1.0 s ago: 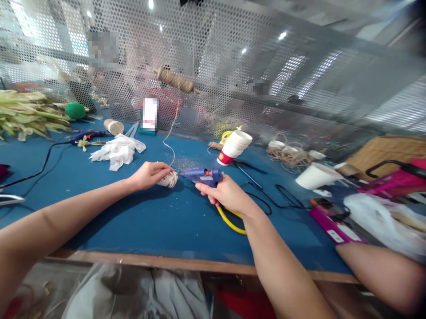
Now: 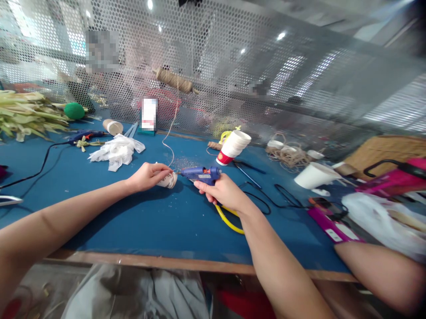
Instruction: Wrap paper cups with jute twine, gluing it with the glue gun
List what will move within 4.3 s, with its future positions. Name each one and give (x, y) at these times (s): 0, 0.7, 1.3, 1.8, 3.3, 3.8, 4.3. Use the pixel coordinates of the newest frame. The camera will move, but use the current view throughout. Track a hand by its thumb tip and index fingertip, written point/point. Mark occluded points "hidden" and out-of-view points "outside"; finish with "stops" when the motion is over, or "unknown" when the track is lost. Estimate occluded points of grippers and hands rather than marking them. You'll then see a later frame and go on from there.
white printed paper cup: (167, 180) (167, 179) (167, 180) (167, 180) (168, 176) (176, 180) (179, 187)
blue hot glue gun: (203, 175) (204, 179) (203, 174) (202, 174) (213, 160) (211, 168) (215, 168)
jute twine strand: (164, 142) (164, 141) (163, 142) (164, 141) (168, 140) (173, 135) (174, 136)
left hand: (170, 172)/(172, 173) (170, 169)/(172, 172) (170, 172)/(173, 174) (170, 173)/(172, 174) (169, 168)/(172, 170) (174, 190)/(184, 186) (177, 195)/(187, 193)
right hand: (194, 183)/(203, 192) (195, 189)/(204, 198) (194, 183)/(202, 192) (192, 181)/(200, 192) (207, 167)/(209, 168) (206, 165)/(208, 173) (179, 177)/(180, 176)

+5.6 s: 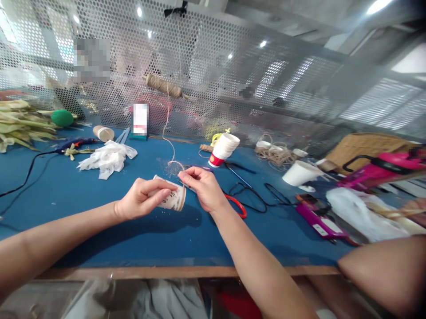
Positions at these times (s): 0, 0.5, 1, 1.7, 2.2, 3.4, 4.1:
white printed paper cup: (172, 196) (170, 194) (169, 192) (168, 184) (167, 183) (165, 186) (161, 182)
left hand: (168, 191)/(175, 191) (166, 193)/(174, 193) (165, 187)/(173, 188) (164, 188)/(170, 186) (167, 180)/(172, 171) (165, 180)/(170, 181) (161, 172)/(165, 175)
right hand: (179, 173)/(182, 177) (176, 175)/(179, 180) (176, 173)/(176, 182) (185, 174)/(184, 184) (178, 186)/(180, 189) (204, 176)/(205, 175) (193, 188)/(202, 195)

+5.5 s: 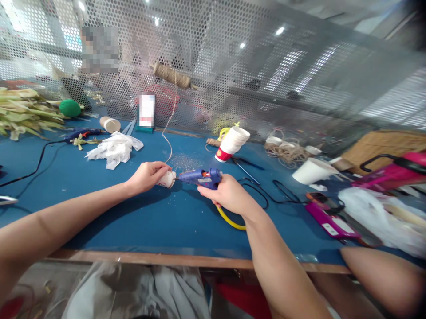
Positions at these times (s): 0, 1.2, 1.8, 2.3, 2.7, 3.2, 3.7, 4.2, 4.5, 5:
white printed paper cup: (166, 178) (167, 179) (167, 179) (167, 178) (167, 179) (167, 179) (167, 178) (168, 175) (170, 173) (174, 185)
blue hot glue gun: (204, 178) (203, 173) (203, 172) (204, 175) (205, 175) (204, 176) (203, 172) (214, 156) (211, 165) (212, 164)
left hand: (169, 168)/(171, 172) (170, 170)/(171, 173) (170, 170)/(172, 173) (169, 170)/(172, 173) (170, 169)/(171, 173) (169, 169)/(171, 173) (170, 170)/(171, 173) (169, 167)/(173, 169) (171, 178)/(177, 174) (174, 194)/(184, 191)
right hand: (198, 188)/(206, 195) (197, 182)/(203, 189) (197, 182)/(203, 189) (198, 185)/(205, 192) (198, 185)/(204, 192) (199, 188)/(204, 195) (197, 182)/(202, 187) (209, 161)/(210, 164) (206, 164)/(209, 172) (176, 179)/(178, 178)

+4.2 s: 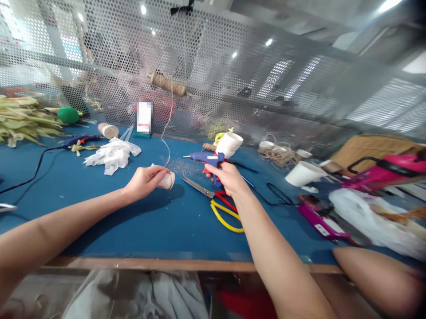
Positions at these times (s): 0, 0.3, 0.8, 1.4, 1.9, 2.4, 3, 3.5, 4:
white printed paper cup: (166, 180) (168, 178) (171, 190) stops
blue hot glue gun: (209, 160) (207, 169) stops
jute twine strand: (162, 138) (165, 136) (168, 137) (173, 133) stops
left hand: (166, 172)/(170, 173) (168, 182)/(174, 178) (171, 198)/(181, 195) (173, 179)/(178, 180) (173, 180)/(178, 180) (173, 181)/(178, 183) (172, 181)/(178, 183) (172, 180)/(178, 181) (171, 178)/(177, 179)
right hand: (204, 166)/(206, 168) (203, 169)/(205, 176) (173, 184)/(175, 182) (188, 169)/(188, 165) (186, 168)/(185, 165) (183, 171)/(183, 168) (181, 174)/(181, 171) stops

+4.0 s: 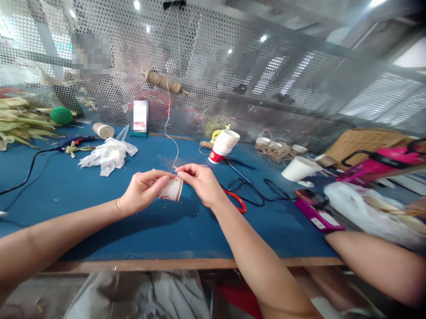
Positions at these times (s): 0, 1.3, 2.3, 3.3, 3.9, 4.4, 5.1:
white printed paper cup: (170, 188) (168, 174) (169, 185) (169, 182) (165, 187) (162, 180) (162, 180)
blue hot glue gun: (204, 168) (204, 168) (204, 168) (203, 170) (205, 163) (205, 170) (204, 177)
jute twine strand: (166, 134) (163, 134) (161, 133) (160, 129) (159, 134) stops
left hand: (168, 178)/(174, 178) (166, 170)/(169, 160) (172, 186)/(175, 165) (170, 184)/(170, 174) (169, 177)/(165, 182) (163, 168)/(162, 171) (164, 168)/(163, 170)
right hand: (177, 173)/(176, 171) (179, 184)/(181, 185) (180, 175)/(171, 173) (207, 175)/(211, 179) (200, 173)/(202, 171) (199, 181)/(202, 183) (197, 185)/(196, 184)

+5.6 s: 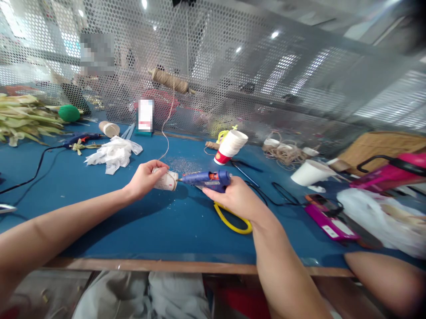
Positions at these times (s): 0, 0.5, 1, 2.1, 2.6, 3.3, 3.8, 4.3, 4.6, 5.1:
right hand: (204, 188)/(203, 188) (204, 186)/(200, 181) (204, 187)/(200, 183) (204, 185)/(201, 180) (205, 189)/(202, 186) (206, 187)/(203, 183) (205, 184)/(201, 181) (206, 188)/(202, 186) (206, 190)/(210, 194) (206, 187)/(205, 187)

